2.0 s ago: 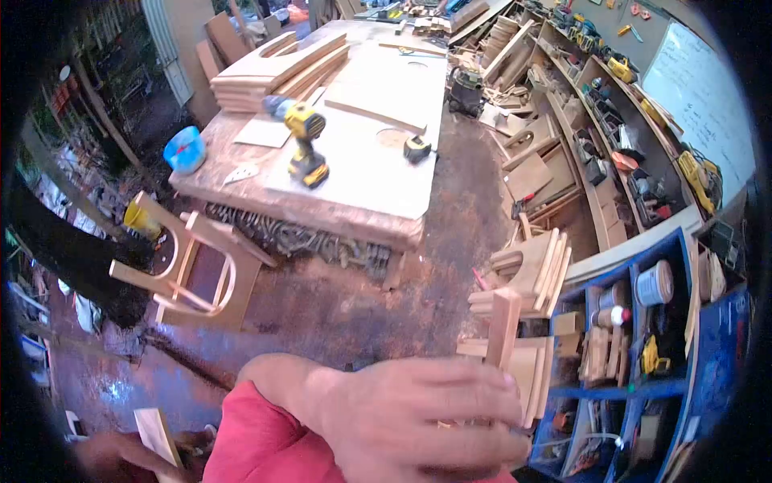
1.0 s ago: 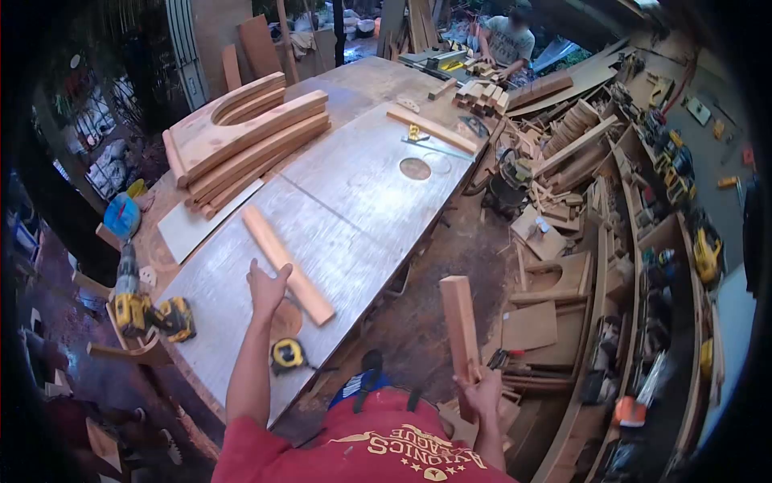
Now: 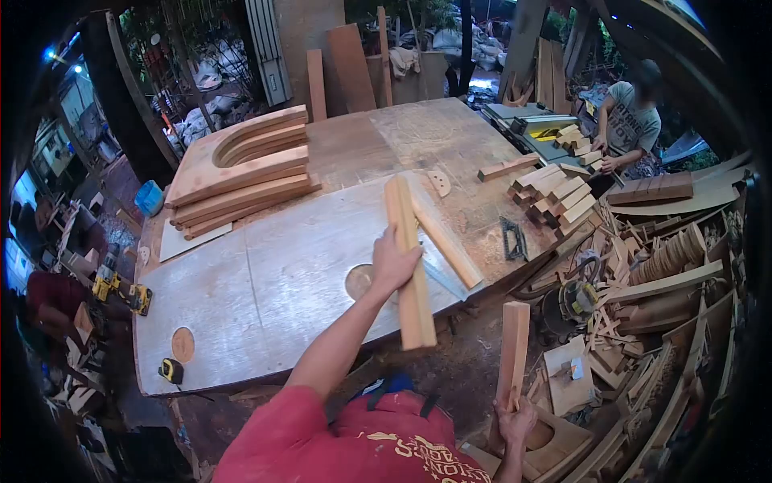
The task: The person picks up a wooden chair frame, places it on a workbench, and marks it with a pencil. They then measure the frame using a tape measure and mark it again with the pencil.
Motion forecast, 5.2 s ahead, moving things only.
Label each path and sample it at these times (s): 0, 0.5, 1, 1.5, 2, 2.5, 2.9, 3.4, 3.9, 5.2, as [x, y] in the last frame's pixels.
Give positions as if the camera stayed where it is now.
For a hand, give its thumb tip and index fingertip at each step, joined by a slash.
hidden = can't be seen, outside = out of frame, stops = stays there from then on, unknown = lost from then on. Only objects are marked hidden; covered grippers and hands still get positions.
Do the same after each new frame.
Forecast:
arched wooden chair frame: [217, 169] [217, 169] [217, 169] [217, 169] [217, 169] [217, 169] [217, 169] [210, 167] [212, 171] [203, 293]
reddish wooden bar: [511, 362] [529, 293] [490, 239] [527, 242] [462, 234] [449, 241] stops
pale wooden bar: [409, 262] [451, 212] [460, 204] stops
pale wooden bar: [445, 238] [445, 238] [438, 233] [459, 218] [445, 219] [427, 219] stops
left hand: [417, 249]/[391, 223] [457, 201]/[435, 188] [467, 264]/[441, 252] [486, 257]/[467, 238] [414, 377]/[395, 368] [314, 458]/[299, 456] [272, 421]/[258, 418] [290, 459]/[284, 463] [225, 420]/[216, 418] [216, 437]/[222, 426]
right hand: [498, 405]/[514, 407] [537, 325]/[550, 324] [507, 244]/[516, 251] [543, 260]/[544, 256] [479, 247]/[492, 239] [401, 234]/[408, 220] [248, 208]/[248, 184] [218, 181]/[221, 171] [236, 164]/[229, 156] [194, 252]/[194, 219]

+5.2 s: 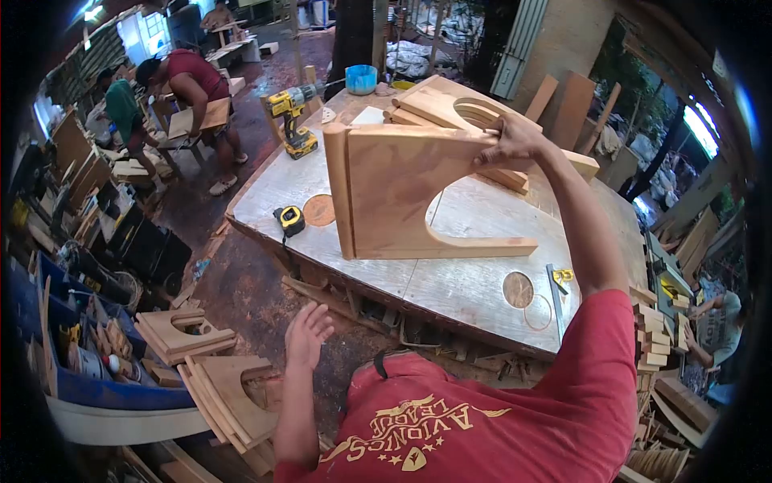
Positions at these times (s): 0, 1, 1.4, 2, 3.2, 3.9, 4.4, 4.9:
arched wooden chair frame: [404, 191] [394, 185] [397, 187] [424, 250] [393, 265] [389, 252] [383, 246] [377, 253]
wooden pencil: hidden hidden hidden [528, 241] [459, 308] [467, 293] [447, 285] [449, 285]
left hand: [303, 310]/[314, 305] [308, 336]/[313, 331] [311, 325]/[321, 321] [304, 287]/[344, 282] [351, 294]/[352, 289] [352, 287]/[336, 280] [343, 287]/[341, 274] [347, 297]/[342, 291]
right hand: [483, 164]/[490, 141] [468, 138]/[474, 124] [472, 119]/[499, 135] [512, 246]/[519, 219] [461, 308]/[459, 287] [467, 301]/[466, 275] [450, 290]/[447, 271] [457, 287]/[453, 273]

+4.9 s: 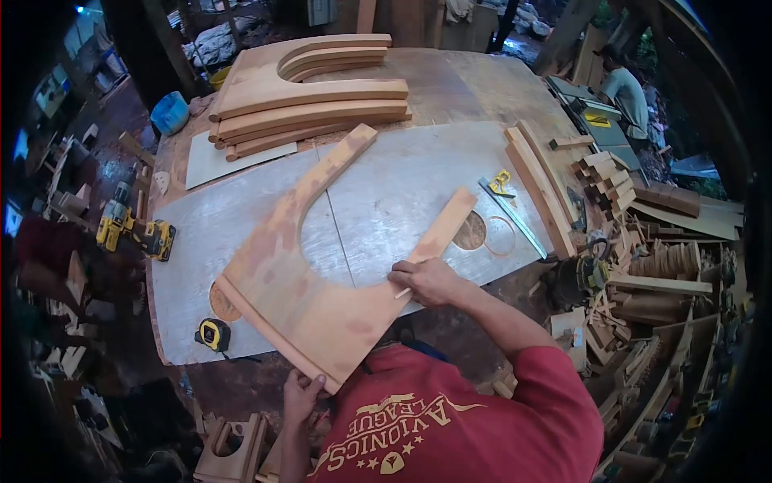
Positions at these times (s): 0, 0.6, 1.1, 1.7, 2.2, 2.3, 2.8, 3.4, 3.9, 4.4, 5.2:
yellow and black tape measure: [214, 334] [214, 334] [245, 348] [414, 364] [395, 420] [381, 422] [338, 395] [342, 396] [350, 411] [354, 413] [348, 412]
wooden pencil: [403, 293] [433, 289] [399, 331] [410, 318] [470, 165] [475, 147] [469, 158] [472, 165] [474, 171] [447, 209] [379, 297]
left hand: [323, 376]/[313, 367] [246, 354]/[224, 357] [259, 359]/[230, 339] [437, 370]/[386, 345] [414, 412]/[405, 403] [395, 410]/[385, 402] [349, 389]/[349, 387] [355, 392]/[355, 382] [353, 381]/[350, 387] [358, 385]/[358, 391] [359, 383]/[362, 392]
right hand: [412, 289]/[398, 278] [431, 296]/[422, 272] [388, 340]/[387, 327] [416, 351]/[413, 344] [466, 153]/[471, 155] [465, 159]/[471, 162] [458, 166]/[461, 169] [463, 175]/[465, 173] [469, 179]/[471, 179] [486, 151]/[473, 161] [380, 334]/[379, 329]

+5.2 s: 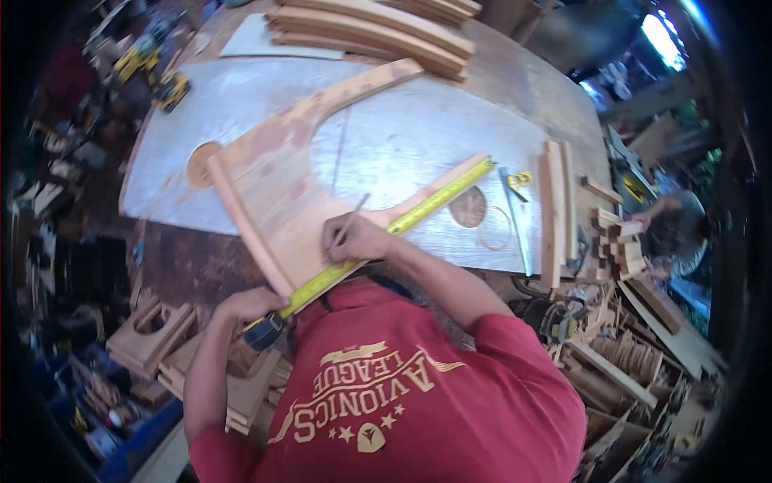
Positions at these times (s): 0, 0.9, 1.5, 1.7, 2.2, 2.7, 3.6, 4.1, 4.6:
yellow and black tape measure: [265, 330] [262, 328] [261, 328] [261, 329] [262, 328] [246, 295] [201, 258] [193, 210] [191, 206]
wooden pencil: [351, 219] [354, 232] [352, 236] [352, 237] [351, 237] [412, 224] [398, 228] [392, 224] [392, 221]
left hand: [289, 303]/[289, 314] [289, 303]/[290, 319] [289, 302]/[290, 319] [289, 303]/[289, 319] [288, 303]/[289, 318] [266, 267]/[265, 277] [217, 224]/[217, 241] [218, 179]/[216, 198] [215, 176]/[214, 195]
right hand: [333, 258]/[334, 252] [330, 262]/[337, 259] [330, 267]/[337, 261] [330, 266]/[337, 260] [329, 265]/[338, 261] [375, 228]/[385, 232] [362, 241]/[370, 243] [359, 224]/[366, 227] [360, 217]/[367, 223]

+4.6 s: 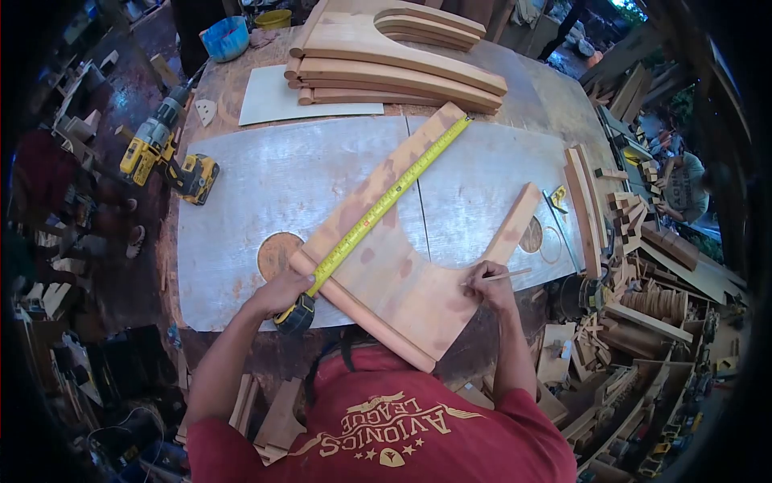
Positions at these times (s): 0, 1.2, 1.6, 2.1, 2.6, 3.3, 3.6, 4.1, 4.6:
yellow and black tape measure: [296, 314] [288, 309] [285, 307] [285, 306] [286, 306] [286, 305] [285, 305] [286, 308] [284, 330]
wooden pencil: [499, 277] [357, 182] [357, 185] [354, 187] [355, 188] [355, 188] [355, 188] [361, 187] [514, 306]
left hand: [314, 277]/[316, 295] [307, 273]/[309, 289] [306, 273]/[310, 293] [307, 274]/[308, 293] [307, 273]/[308, 294] [306, 274]/[307, 293] [307, 273]/[307, 293] [308, 274]/[310, 294] [289, 318]/[278, 295]
right hand: [470, 278]/[478, 283] [344, 218]/[347, 213] [342, 221]/[346, 215] [343, 220]/[348, 215] [343, 221]/[348, 214] [343, 220]/[349, 214] [343, 221]/[348, 214] [346, 209]/[351, 205] [480, 299]/[487, 301]

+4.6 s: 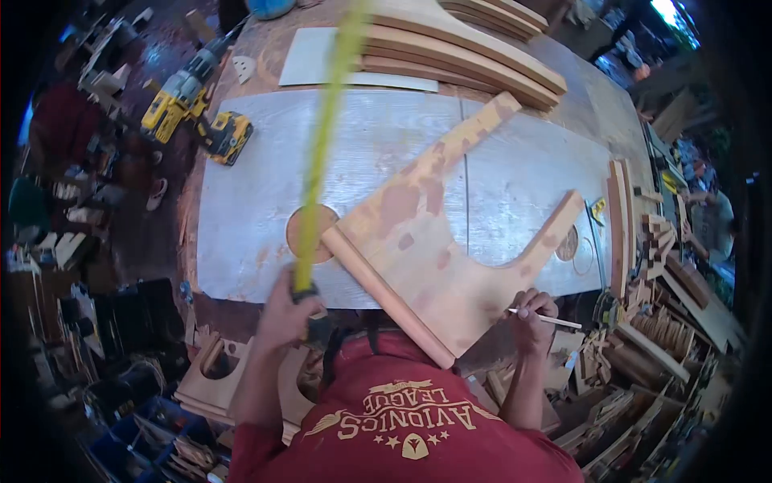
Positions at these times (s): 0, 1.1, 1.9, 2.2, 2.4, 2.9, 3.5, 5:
arched wooden chair frame: [428, 260] [434, 261] [447, 264] stops
yellow and black tape measure: [309, 312] [262, 243] stops
wooden pencil: [548, 319] hidden [521, 314] [516, 313] [535, 320] [532, 324] stops
reddish wooden bar: [619, 229] [621, 225] [471, 263] [452, 259] [454, 258] stops
left hand: [316, 300]/[306, 273] [417, 319]/[406, 311] [436, 280]/[400, 266] [391, 215]/[359, 200] [394, 199]/[375, 191] [390, 206]/[379, 203] [388, 205]/[381, 201] [395, 204]/[382, 197]
right hand: [516, 306]/[522, 309] [623, 274]/[627, 273] [517, 322]/[527, 305] [504, 326]/[518, 304] [516, 331]/[522, 316] [513, 330]/[509, 326] [514, 336]/[515, 324] [518, 331]/[511, 326]

